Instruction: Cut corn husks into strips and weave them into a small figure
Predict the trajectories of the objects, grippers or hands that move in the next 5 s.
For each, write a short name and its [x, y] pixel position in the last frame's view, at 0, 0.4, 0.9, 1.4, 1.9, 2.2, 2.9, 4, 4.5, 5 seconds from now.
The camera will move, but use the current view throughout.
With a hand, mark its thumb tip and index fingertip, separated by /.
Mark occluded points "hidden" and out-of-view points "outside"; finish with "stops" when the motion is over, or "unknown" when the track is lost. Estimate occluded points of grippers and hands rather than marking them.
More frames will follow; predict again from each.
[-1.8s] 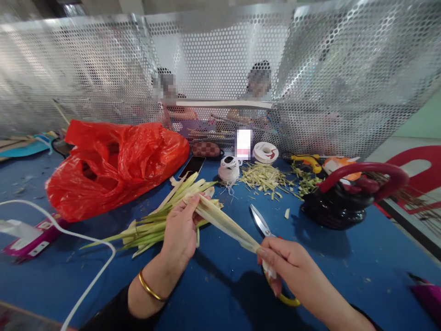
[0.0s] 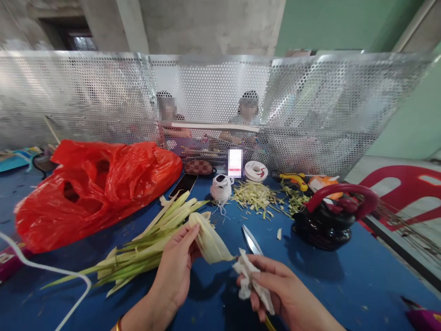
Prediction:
wide pale green corn husk: [212, 243] [225, 285] [238, 311] [255, 271] [251, 286] [244, 282] [215, 314] [209, 282] [215, 286] [211, 288]
crumpled white tissue: [251, 279] [278, 227] stops
red and yellow scissors: [256, 252] [256, 252] [256, 252] [256, 252] [256, 252] [256, 252] [266, 269] [276, 270] [267, 284] [265, 285]
left hand: [203, 223]/[206, 223] [233, 250]/[233, 257] [254, 292]/[250, 298] [248, 293]/[241, 289] [244, 264]/[240, 291] [245, 290]/[238, 292] [246, 267]/[236, 268] [229, 246]/[225, 246] [236, 253]/[231, 261] [234, 254]/[230, 258]
right hand: [246, 273]/[237, 266] [271, 229]/[264, 229] [251, 258]/[255, 269] [279, 233]/[277, 238] [277, 239]/[277, 241] [270, 241]/[268, 246] [265, 277]/[259, 260] [278, 306]/[263, 259] [263, 314]/[252, 279] [259, 310]/[251, 291]

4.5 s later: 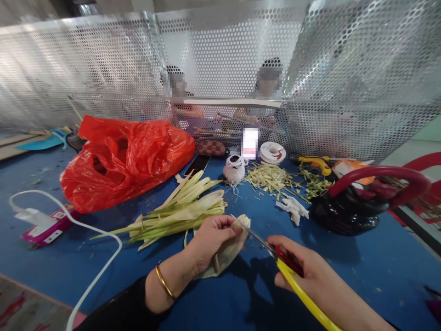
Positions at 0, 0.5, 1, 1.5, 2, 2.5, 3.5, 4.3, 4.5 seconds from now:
wide pale green corn husk: [227, 252] [225, 253] [226, 255] [222, 250] [209, 270] [206, 295] [206, 276] [245, 270] [236, 280]
narrow pale corn husk: [197, 208] [197, 208] [197, 208] [197, 208] [197, 208] [197, 208] [266, 205] [228, 271] [218, 270]
red and yellow scissors: [277, 256] [276, 256] [277, 256] [282, 239] [274, 245] [277, 248] stops
left hand: [248, 227]/[242, 233] [246, 228]/[242, 231] [246, 228]/[242, 232] [234, 213]/[236, 220] [244, 232]/[239, 227] [258, 256]/[252, 257] [244, 227]/[239, 233] [250, 249]/[250, 261] [248, 239]/[246, 250]
right hand: [271, 279]/[262, 250] [267, 275]/[260, 260] [270, 271]/[264, 257] [284, 247]/[283, 229] [280, 240]/[278, 231] [240, 219]/[241, 227] [289, 215]/[289, 223] [270, 238]/[261, 239] [293, 220]/[280, 206]

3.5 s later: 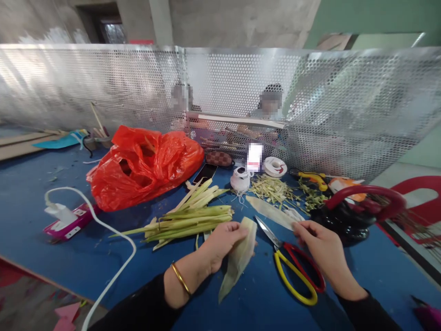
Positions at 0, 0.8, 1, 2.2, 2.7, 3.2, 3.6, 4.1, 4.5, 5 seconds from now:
wide pale green corn husk: [238, 257] [256, 260] [251, 265] stops
narrow pale corn husk: [272, 213] [239, 270] [231, 269] [246, 267] [246, 260] [241, 282] [238, 255] [243, 280] [235, 234] [234, 256]
crumpled white tissue: [295, 215] [295, 215] [292, 211] [268, 240] [271, 245] [238, 256] outside [249, 330] [247, 325] [298, 203]
left hand: [254, 230]/[249, 237] [259, 251]/[259, 263] [257, 242]/[255, 252] [265, 246]/[266, 250] [260, 236]/[260, 239] [248, 230]/[255, 233] [235, 214]/[243, 214] [267, 240]/[270, 240] [238, 210]/[240, 209] [249, 225]/[251, 226]
right hand: [292, 223]/[292, 231] [277, 242]/[268, 243] [296, 229]/[283, 215] [281, 241]/[273, 237] [278, 245]/[267, 239] [250, 280]/[233, 269] [252, 315]/outside [253, 260]/[249, 256] outside [295, 243]/[294, 234]

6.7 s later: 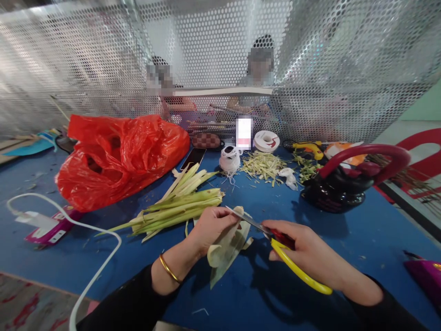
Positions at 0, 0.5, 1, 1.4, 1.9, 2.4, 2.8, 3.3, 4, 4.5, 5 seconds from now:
wide pale green corn husk: [229, 256] [229, 256] [229, 256] [229, 256] [229, 256] [223, 253] [230, 259] [227, 267] [258, 226] [250, 230] [247, 230]
narrow pale corn husk: [220, 246] [220, 247] [216, 237] [225, 231] [223, 220] [203, 216] [200, 202] [193, 193] stops
red and yellow scissors: [271, 235] [272, 235] [285, 209] [285, 217] stops
left hand: [243, 217]/[240, 225] [243, 217]/[241, 224] [229, 200]/[232, 205] [229, 207]/[232, 203] [226, 203]/[228, 200] [209, 188]/[212, 182] [206, 188]/[205, 171] [244, 238]/[237, 228] [253, 210]/[247, 214] [253, 216]/[252, 219] [252, 213]/[251, 219]
right hand: [268, 252]/[258, 230] [268, 250]/[260, 233] [282, 218]/[281, 204] [289, 223]/[290, 220] [243, 200]/[239, 203] [246, 220]/[248, 216] [248, 222]/[250, 218] [249, 218]/[247, 214] [247, 212]/[251, 220] [247, 214]/[252, 219] [251, 213]/[254, 220]

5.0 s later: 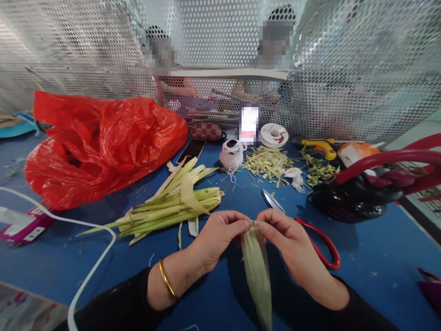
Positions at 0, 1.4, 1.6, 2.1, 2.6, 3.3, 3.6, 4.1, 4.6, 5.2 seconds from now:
wide pale green corn husk: [258, 272] [253, 247] [252, 248] [250, 249] [250, 248] [248, 242] [245, 242] [242, 236] [243, 224] [238, 223]
thin torn corn husk strip: hidden [261, 213] [262, 214] [258, 215] [258, 216] [261, 218] [258, 217] [253, 223] [262, 216] [306, 203]
left hand: [255, 223]/[253, 229] [254, 217]/[245, 224] [253, 217]/[244, 224] [252, 215]/[243, 223] [254, 221]/[251, 224] [251, 215]/[250, 220] [250, 213]/[247, 218] [241, 205]/[239, 210] [243, 209]/[240, 211] [236, 204]/[234, 206]
right hand: [254, 223]/[257, 231] [258, 217]/[260, 225] [258, 217]/[260, 225] [256, 221]/[257, 226] [256, 224]/[259, 230] [258, 221]/[259, 226] [252, 226]/[256, 233] [252, 226]/[252, 228] [261, 219]/[263, 220] [302, 208]/[304, 205]

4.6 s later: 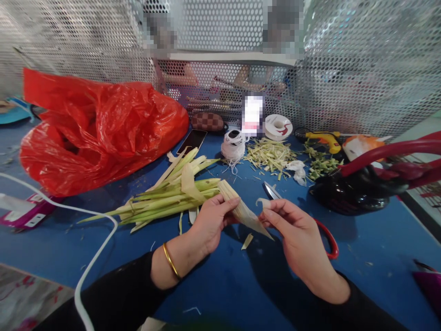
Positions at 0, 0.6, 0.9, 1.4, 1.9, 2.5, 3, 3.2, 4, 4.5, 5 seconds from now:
wide pale green corn husk: [244, 213] [239, 212] [241, 217] [256, 241] [254, 260] [245, 263] [244, 263] [243, 266] [248, 262] [249, 261] [249, 248]
thin torn corn husk strip: [264, 206] [310, 193] [260, 203] [260, 198] stops
left hand: [244, 199]/[241, 201] [237, 195]/[235, 197] [242, 196]/[240, 200] [272, 231]/[262, 220] [260, 213]/[254, 218] [257, 217]/[254, 221] [259, 214]/[255, 222] [261, 217]/[255, 226] [260, 213]/[254, 223] [256, 211]/[252, 220] [258, 212]/[250, 220]
right hand: [262, 209]/[264, 211] [305, 198]/[307, 195] [270, 210]/[265, 212] [258, 210]/[257, 214] [253, 216]/[256, 218] [252, 219]/[259, 223] [253, 217]/[260, 223] [251, 222]/[259, 222] [251, 219]/[257, 222] [252, 223]/[257, 227] [254, 217]/[259, 225]

